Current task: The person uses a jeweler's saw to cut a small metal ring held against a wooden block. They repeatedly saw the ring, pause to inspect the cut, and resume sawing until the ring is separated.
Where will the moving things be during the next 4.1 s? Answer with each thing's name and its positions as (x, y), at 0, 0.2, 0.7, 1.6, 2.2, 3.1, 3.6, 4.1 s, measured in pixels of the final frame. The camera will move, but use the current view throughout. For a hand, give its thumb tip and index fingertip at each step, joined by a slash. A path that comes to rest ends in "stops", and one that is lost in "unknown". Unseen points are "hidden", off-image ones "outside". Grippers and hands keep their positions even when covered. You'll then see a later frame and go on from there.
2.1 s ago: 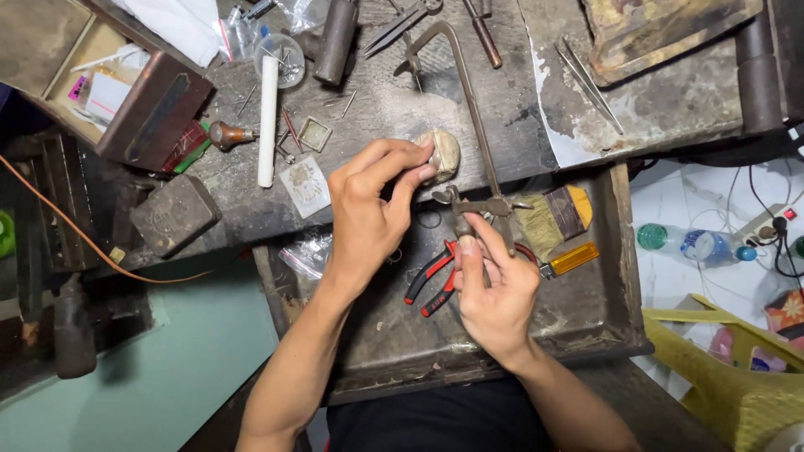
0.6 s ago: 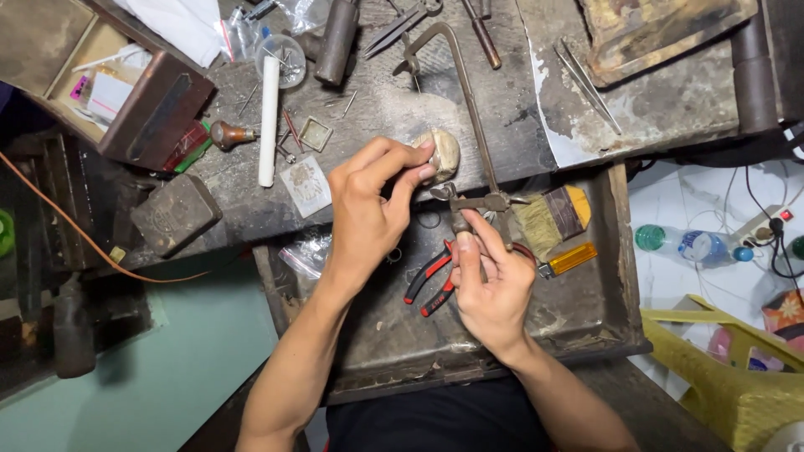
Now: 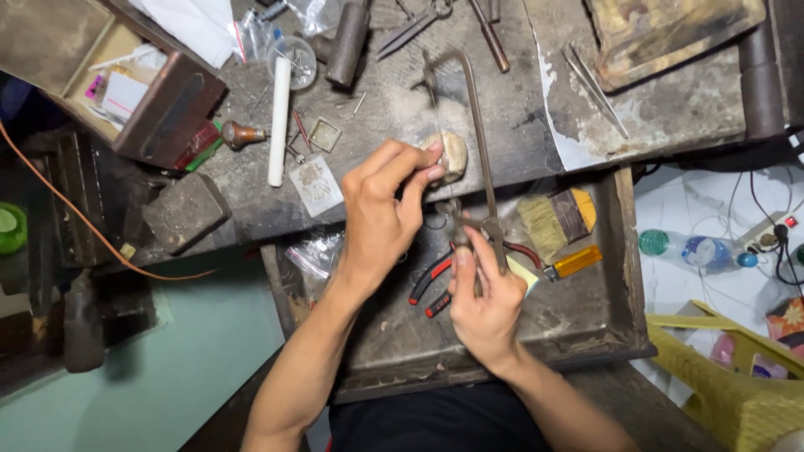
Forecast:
jeweler's saw: (484, 157) (488, 205) (488, 136) (485, 187) (482, 143) (489, 214) (542, 112) (568, 106)
silver ring: (442, 162) (442, 160) (441, 162) (441, 161) (442, 160) (441, 159) (436, 166) (452, 220)
left hand: (445, 165)/(441, 168) (431, 162)/(438, 166) (443, 166)/(442, 160) (434, 159)/(437, 164) (445, 161)/(440, 164) (434, 158)/(435, 163) (431, 165)/(435, 155) (443, 225)/(444, 199)
right hand: (466, 255)/(464, 232) (459, 287)/(465, 264) (473, 242)/(468, 216) (460, 278)/(462, 254) (470, 243)/(466, 221) (460, 297)/(467, 274) (486, 234)/(495, 203) (466, 228)/(490, 184)

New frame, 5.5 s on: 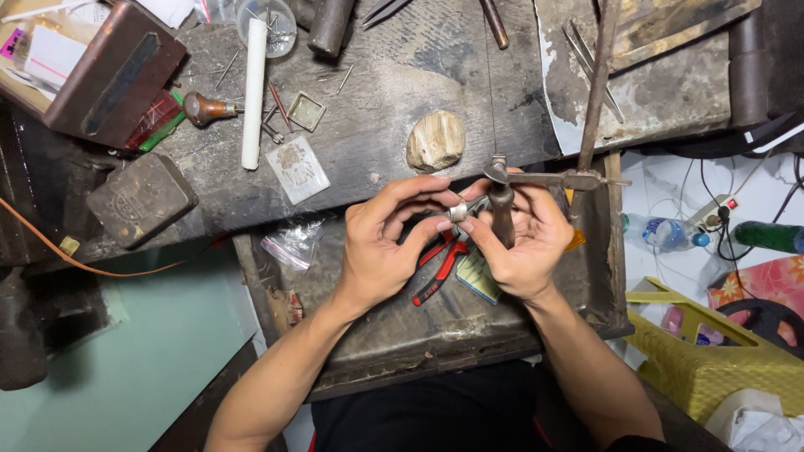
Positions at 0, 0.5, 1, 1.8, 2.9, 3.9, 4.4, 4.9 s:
jeweler's saw: (595, 98) (592, 96) (579, 84) (576, 84) (584, 87) (579, 77) (578, 76) (520, 96)
silver ring: (457, 212) (457, 212) (458, 206) (458, 209) (457, 208) (457, 207) (423, 183) (390, 160)
left hand: (453, 217)/(445, 180) (450, 214)/(445, 177) (449, 215)/(444, 182) (450, 217)/(444, 184) (450, 216)/(444, 177) (448, 216)/(443, 178) (393, 173)/(394, 161) (267, 125)/(238, 117)
right hand: (462, 218)/(498, 167) (464, 217)/(497, 168) (464, 214)/(493, 173) (465, 215)/(493, 174) (461, 215)/(496, 169) (463, 215)/(497, 168) (500, 199)/(506, 166) (483, 213)/(478, 192)

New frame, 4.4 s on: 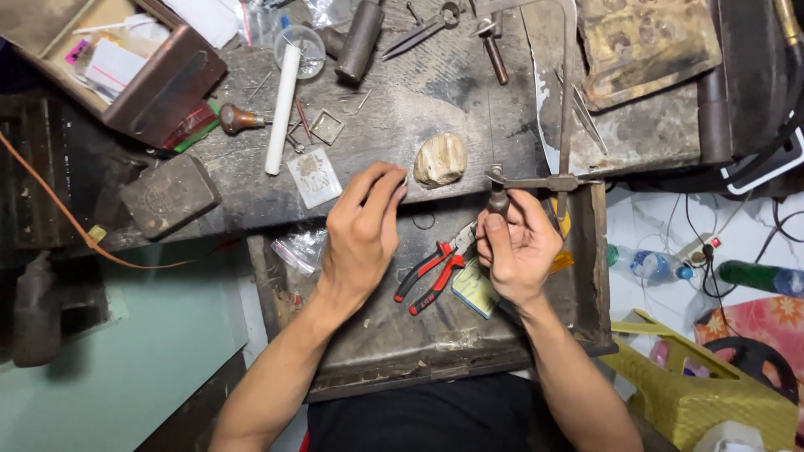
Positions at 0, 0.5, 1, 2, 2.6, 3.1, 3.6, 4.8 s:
jeweler's saw: (567, 110) (516, 124) (413, 192) (484, 162) (487, 163) (450, 172) (453, 162) (484, 167)
silver ring: (427, 197) (398, 174) (398, 174) (398, 174) (414, 165) (414, 172) (419, 174) (441, 160)
white wax candle: (283, 109) (284, 104) (387, 195) (316, 134) (282, 120) stops
left hand: (402, 183)/(404, 172) (293, 135)/(269, 126) (378, 219)/(378, 209) (324, 154)/(307, 129) (411, 167)/(417, 151) (413, 171)/(416, 159) (416, 172)/(420, 161) (441, 154)/(448, 153)
right hand: (496, 214)/(502, 186) (480, 226)/(476, 206) (439, 249)/(434, 229) (470, 247)/(471, 230) (468, 267)/(483, 225) (444, 251)/(447, 223) (444, 249)/(448, 224) (467, 259)/(470, 234)

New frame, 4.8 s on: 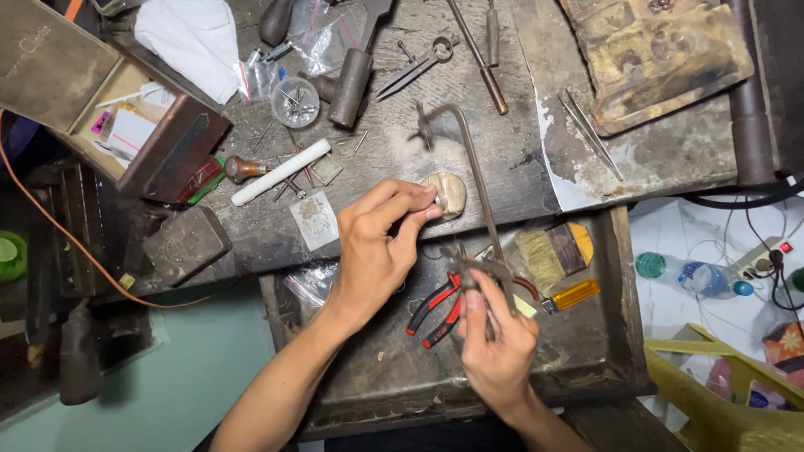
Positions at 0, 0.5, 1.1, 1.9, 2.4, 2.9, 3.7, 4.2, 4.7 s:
jeweler's saw: (485, 205) (496, 234) (481, 179) (488, 226) (487, 208) (485, 209) (494, 244) (492, 236) (486, 202)
left hand: (430, 203)/(439, 200) (434, 206)/(436, 208) (432, 207)/(432, 211) (429, 205)/(428, 216) (430, 203)/(425, 217) (430, 202)/(423, 218) (429, 201)/(420, 220) (434, 208)/(433, 203) (430, 202)/(433, 207)
right hand: (470, 302)/(473, 275) (481, 332)/(484, 304) (464, 281)/(465, 250) (464, 323)/(468, 293) (464, 305)/(468, 276) (461, 307)/(463, 277) (462, 334)/(472, 307) (458, 329)/(470, 302) (460, 302)/(467, 271)

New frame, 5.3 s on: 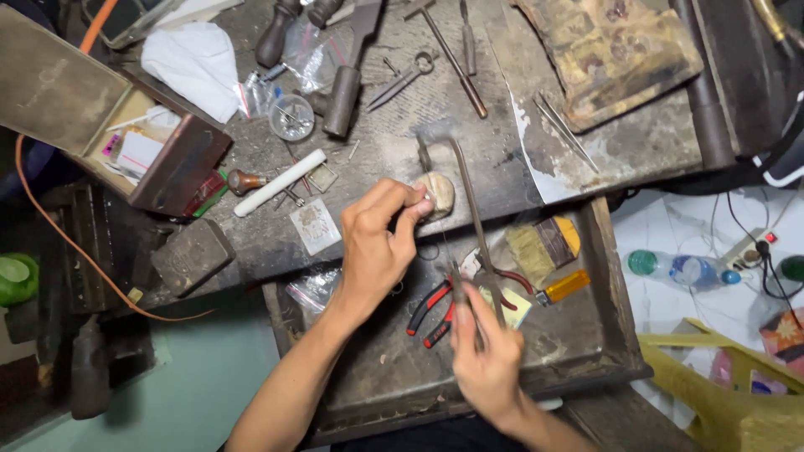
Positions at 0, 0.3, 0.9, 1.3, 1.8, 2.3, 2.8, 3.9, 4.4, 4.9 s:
jeweler's saw: (477, 223) (481, 232) (474, 210) (476, 235) (472, 209) (473, 245) (481, 186) (478, 216) (482, 221) (468, 178)
right hand: (457, 317)/(461, 289) (459, 330)/(466, 300) (452, 302)/(455, 272) (451, 327)/(453, 297) (452, 301)/(457, 274) (449, 329)/(455, 304) (464, 283)/(470, 255) (464, 310)/(468, 281) (469, 319)/(471, 288) (454, 275)/(457, 245)

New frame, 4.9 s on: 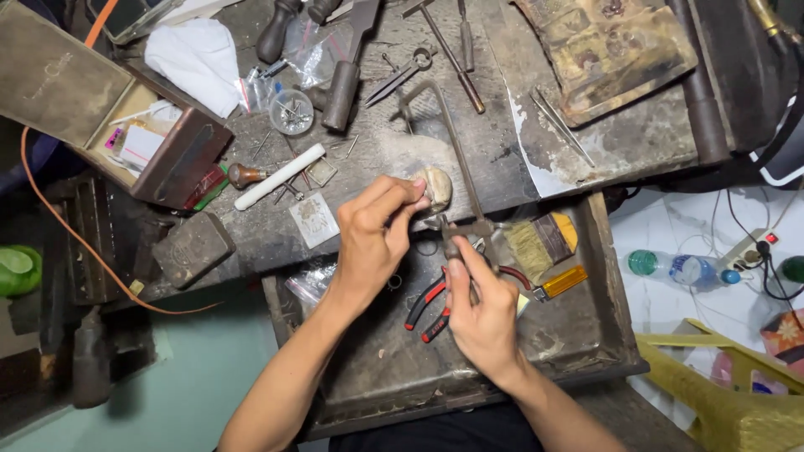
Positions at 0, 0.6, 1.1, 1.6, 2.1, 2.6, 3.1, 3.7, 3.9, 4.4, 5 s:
jeweler's saw: (465, 172) (483, 221) (466, 179) (481, 189) (465, 176) (468, 184) (481, 225) (473, 211) (470, 183) (478, 219) (492, 202)
left hand: (419, 197)/(422, 202) (418, 198)/(421, 201) (420, 198)/(421, 202) (414, 199)/(423, 192) (423, 196)/(423, 193) (421, 194)/(423, 195) (420, 195)/(421, 201) (420, 194)/(419, 200) (420, 193)/(419, 202) (422, 196)/(419, 202) (421, 194)/(422, 174)
right hand: (451, 268)/(454, 238) (470, 321)/(471, 291) (451, 276)/(455, 247) (466, 287)/(471, 259) (454, 272)/(458, 244) (454, 280)/(456, 250) (468, 321)/(472, 292) (458, 307)/(458, 277) (460, 290)/(460, 261) (465, 320)/(467, 288) (476, 306)/(479, 275)

